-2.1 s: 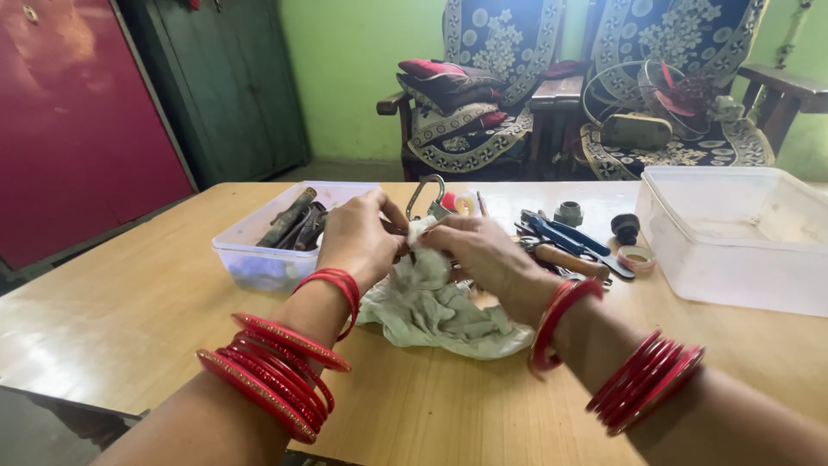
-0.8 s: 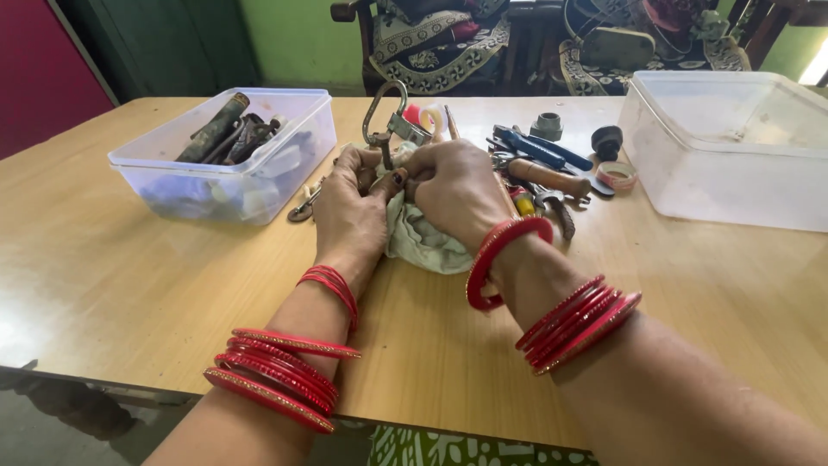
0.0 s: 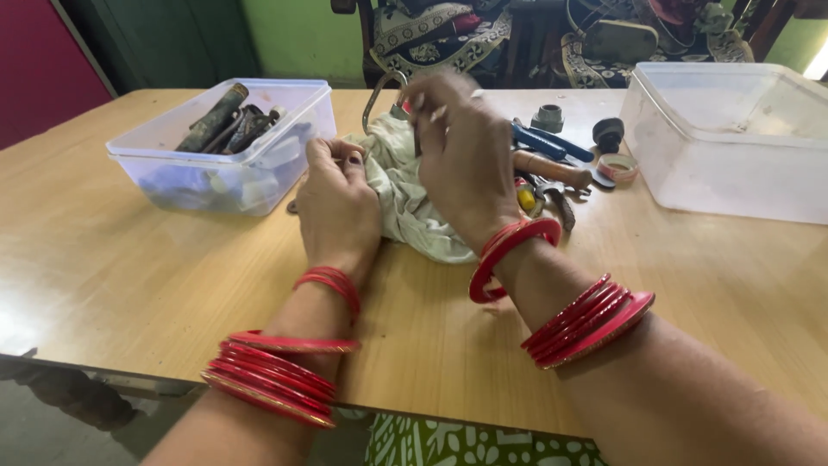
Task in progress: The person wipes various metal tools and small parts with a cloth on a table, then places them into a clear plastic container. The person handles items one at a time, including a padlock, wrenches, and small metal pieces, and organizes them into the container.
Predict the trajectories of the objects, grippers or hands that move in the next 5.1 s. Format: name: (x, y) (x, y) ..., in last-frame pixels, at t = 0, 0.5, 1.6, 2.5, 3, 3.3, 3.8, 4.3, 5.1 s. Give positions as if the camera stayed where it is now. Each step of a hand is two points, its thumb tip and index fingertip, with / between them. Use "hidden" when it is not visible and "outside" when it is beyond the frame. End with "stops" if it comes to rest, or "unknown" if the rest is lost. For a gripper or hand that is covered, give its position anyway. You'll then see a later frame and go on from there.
pale wiping cloth: (404, 201) (404, 201) (404, 201) (429, 199) (456, 113) (489, 121) (424, 147) (426, 127) (498, 145)
dark metal rod: (417, 132) (383, 149) hidden hidden hidden hidden hidden hidden hidden
left hand: (352, 152)/(348, 152) (392, 212)/(302, 144) (204, 97)/(197, 55) (339, 127)/(319, 89) (395, 34)/(394, 4) (392, 89)/(378, 70) (361, 161)/(374, 172) (372, 137)/(362, 132) (323, 123)/(305, 131)
right hand: (424, 107)/(404, 91) (397, 107)/(374, 90) (218, 49)/(219, 47) (372, 118)/(366, 111) (470, 47)/(442, 9) (523, 33)/(495, 10) (430, 149)/(433, 115) (391, 129)/(403, 70) (376, 206)/(372, 205)

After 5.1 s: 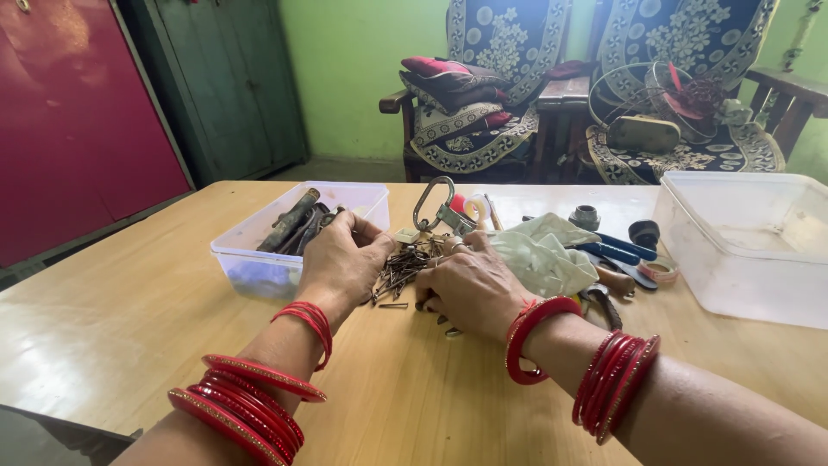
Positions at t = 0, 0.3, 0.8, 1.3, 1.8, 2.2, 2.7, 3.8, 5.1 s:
pale wiping cloth: (543, 256) (497, 284) (509, 299) (487, 301) (503, 283) (471, 282) (413, 307) stops
hand gripper with wooden handles: (608, 282) (608, 282) (608, 282) (608, 282) (608, 282) (608, 282) (608, 282) (608, 282) (539, 263)
long thin dark bolt: (378, 242) (410, 226) (424, 234) (438, 241) (453, 249) (410, 231) (390, 201) (298, 210) hidden
small metal nut: hidden (467, 219) (507, 259) hidden hidden hidden hidden hidden hidden
left hand: (392, 239)/(375, 244) (427, 219)/(411, 224) (487, 265)/(483, 263) (453, 263)/(458, 255) (480, 242)/(459, 236) (427, 230)/(406, 216) (371, 182)/(369, 192) (288, 222)/(296, 180) (488, 266)/(482, 257)
right hand: (433, 308)/(428, 306) (478, 217)/(478, 212) (535, 270)/(552, 243) (490, 261)/(478, 252) (526, 203)/(503, 218) (520, 233)/(511, 202) (399, 210)/(408, 145) (304, 206)/(298, 198) (547, 231)/(567, 261)

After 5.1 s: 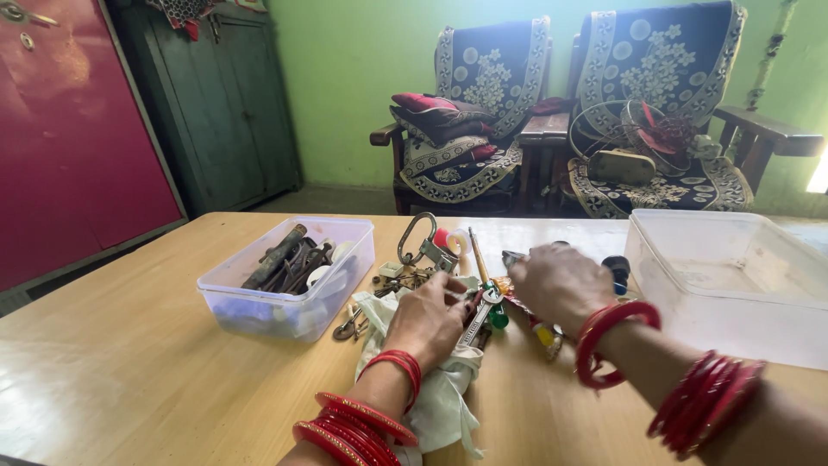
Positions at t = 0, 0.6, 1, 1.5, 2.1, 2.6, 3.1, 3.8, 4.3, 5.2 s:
pale wiping cloth: (433, 382) (433, 382) (405, 314) (403, 177) (402, 247) (433, 229) (435, 279) (446, 250) (423, 222) (419, 246)
hand gripper with wooden handles: (517, 295) (384, 239) (332, 241) (376, 223) (376, 218) (377, 212) (398, 250) (382, 240) (396, 237) (369, 188)
left hand: (465, 300)/(461, 291) (379, 232)/(370, 242) (334, 212)/(316, 239) (380, 189)/(389, 214) (342, 178)/(382, 205) (385, 132)/(383, 115) (393, 151)/(415, 161) (341, 139)/(393, 161) (359, 166)/(386, 182) (362, 124)/(352, 154)
right hand: (519, 267)/(540, 295) (426, 254)/(436, 233) (431, 272)/(446, 280) (386, 236)/(387, 190) (425, 203)/(398, 220) (441, 149)/(421, 157) (413, 156)/(388, 193) (421, 164)/(400, 179) (450, 172)/(448, 189) (407, 148)/(412, 166)

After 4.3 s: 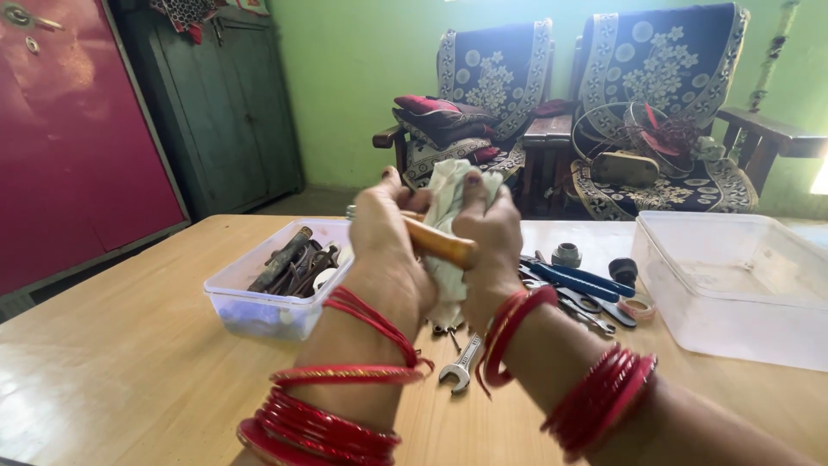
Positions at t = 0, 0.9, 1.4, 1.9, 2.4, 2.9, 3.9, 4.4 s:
pale wiping cloth: (450, 220) (448, 244) (448, 220) (372, 356) stops
hand gripper with wooden handles: (420, 234) (397, 183) (387, 196) (298, 165) (286, 193) (310, 225) (322, 236) (334, 239)
left hand: (383, 161)/(409, 178) (390, 116)/(375, 149) (353, 111)/(386, 156) (208, 77)/(257, 108) (250, 166)/(244, 182) (287, 236)/(281, 226) (288, 255)/(308, 229) (314, 219)/(312, 198)
right hand: (477, 168)/(472, 186) (434, 142)/(435, 162) (423, 184)/(404, 204) (356, 240)/(382, 188) (310, 225)/(308, 203) (339, 237)/(337, 228) (333, 247)/(316, 242) (416, 212)/(412, 191)

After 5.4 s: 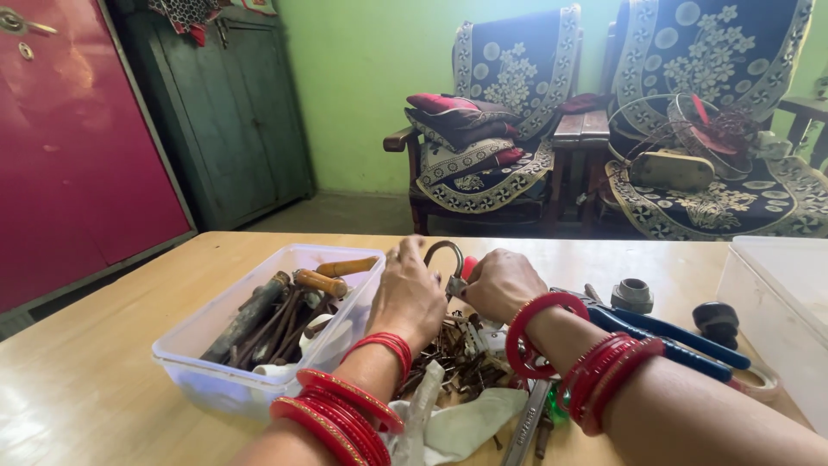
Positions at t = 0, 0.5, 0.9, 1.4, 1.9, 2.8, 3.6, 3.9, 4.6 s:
pale wiping cloth: (446, 421) (446, 421) (446, 421) (477, 377) (520, 367) (528, 396) (514, 331) (545, 330) (468, 353)
metal latch with oval ring: (453, 280) (416, 282) outside outside (485, 459) (521, 422) (456, 383) (471, 399) (458, 412)
left hand: (433, 274)/(415, 243) (372, 211)/(379, 225) (284, 271)/(292, 271) (279, 271)/(290, 269) (453, 281)/(450, 285) (429, 314)/(412, 297) (411, 304)/(411, 313) (432, 311)/(436, 321) (403, 300)/(440, 290)
right hand: (463, 290)/(470, 293) (434, 270)/(427, 263) (358, 465)/(428, 416) (475, 354)/(465, 337) (532, 333)/(506, 312) (508, 367)/(519, 340) (450, 360)/(427, 313) (458, 329)/(447, 315) (456, 314)/(459, 302)

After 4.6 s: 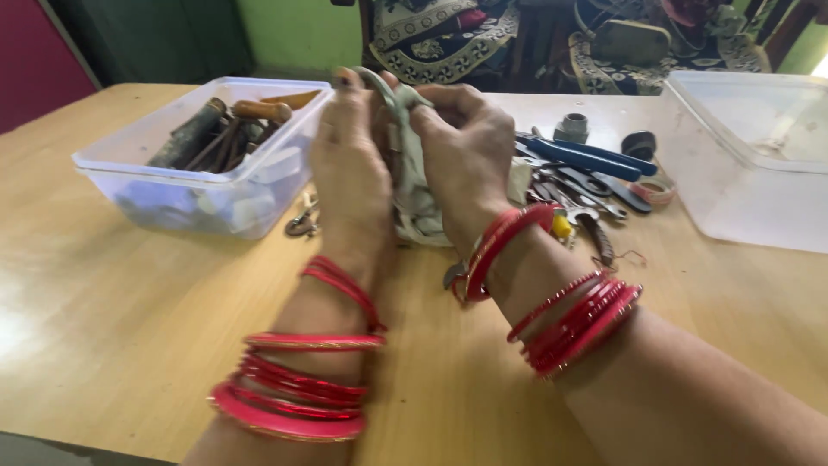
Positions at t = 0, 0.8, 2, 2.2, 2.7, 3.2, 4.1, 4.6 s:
pale wiping cloth: (417, 175) (426, 181) (421, 179) (413, 193) (426, 204) (470, 164) (447, 78) (470, 59)
metal latch with oval ring: (386, 119) (412, 126) (396, 131) (380, 142) (382, 144) (436, 140) (424, 136) (424, 122)
left hand: (339, 79)/(384, 81) (360, 80)/(402, 78) (355, 95)/(379, 80) (329, 94)/(355, 87) (330, 93)/(341, 96) (449, 140)/(444, 95) (428, 139)/(406, 108) (435, 138)/(428, 134)
right hand: (401, 103)/(405, 93) (427, 106)/(430, 101) (428, 109)/(432, 102) (415, 138)/(421, 126) (427, 114)/(445, 107) (470, 66)/(474, 104) (448, 93)/(438, 76) (500, 63)/(505, 38)

